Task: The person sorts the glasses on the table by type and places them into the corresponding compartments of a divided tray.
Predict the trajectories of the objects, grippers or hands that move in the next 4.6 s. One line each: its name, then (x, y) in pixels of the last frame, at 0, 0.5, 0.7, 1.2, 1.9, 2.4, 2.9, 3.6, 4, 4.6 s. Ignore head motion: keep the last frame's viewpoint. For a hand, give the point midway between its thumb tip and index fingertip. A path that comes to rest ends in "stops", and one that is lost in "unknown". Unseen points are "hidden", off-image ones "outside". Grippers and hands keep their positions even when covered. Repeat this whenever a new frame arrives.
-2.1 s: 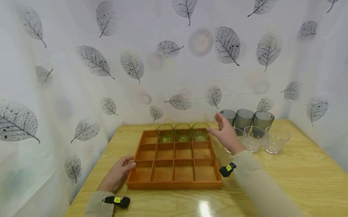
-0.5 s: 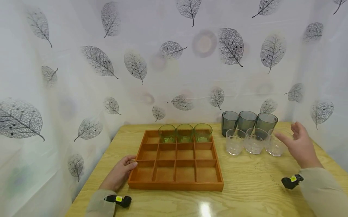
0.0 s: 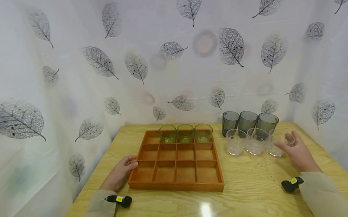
clear glass: (278, 143) (279, 143) (279, 144) (281, 147) (283, 152) (279, 155) (274, 157) (247, 158) (233, 158) (212, 155)
right hand: (286, 136) (280, 137) (280, 138) (282, 141) (284, 147) (280, 150) (275, 151) (245, 152) (233, 152) (211, 150)

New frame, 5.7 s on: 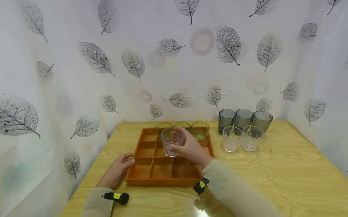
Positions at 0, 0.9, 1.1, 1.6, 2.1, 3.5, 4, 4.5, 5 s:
clear glass: (172, 142) (165, 143) (165, 143) (165, 145) stops
right hand: (171, 137) (163, 139) (163, 138) (163, 142) (165, 144) (211, 129) (247, 122) (264, 128) (256, 132)

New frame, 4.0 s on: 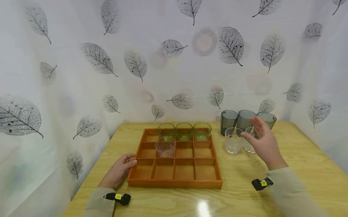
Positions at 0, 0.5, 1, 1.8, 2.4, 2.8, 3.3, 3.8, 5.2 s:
clear glass: (252, 140) (252, 140) (254, 140) (255, 141) (259, 145) (256, 144) (247, 143) (232, 144) (190, 142)
right hand: (250, 124) (268, 129) (259, 134) (257, 136) (260, 138) (256, 137) (245, 135) (229, 137) (189, 138)

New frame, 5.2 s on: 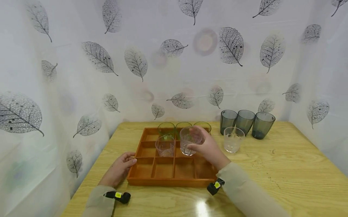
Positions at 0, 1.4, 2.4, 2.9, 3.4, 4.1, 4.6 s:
clear glass: (190, 141) (185, 146) stops
right hand: (189, 137) (185, 142) (190, 140) (197, 137) (215, 130) (236, 126) (237, 129)

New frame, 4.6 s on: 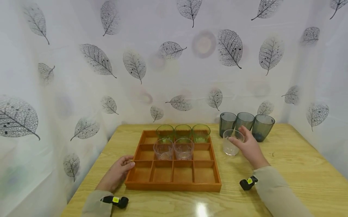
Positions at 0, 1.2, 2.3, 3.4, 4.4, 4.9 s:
clear glass: (232, 143) (232, 143) (227, 146) (209, 145) (204, 148) (204, 149)
right hand: (237, 131) (232, 136) (226, 139) (208, 139) (203, 145) (204, 145)

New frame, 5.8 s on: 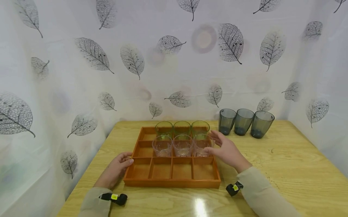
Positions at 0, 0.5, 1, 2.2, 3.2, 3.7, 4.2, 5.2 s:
dark gray glass: (262, 124) (262, 124) (262, 124) (262, 124) (262, 124) (262, 125) (263, 128) (255, 138)
right hand: (208, 139) (222, 133) (245, 127) (273, 117) (266, 114) (265, 115) (262, 120) (253, 130)

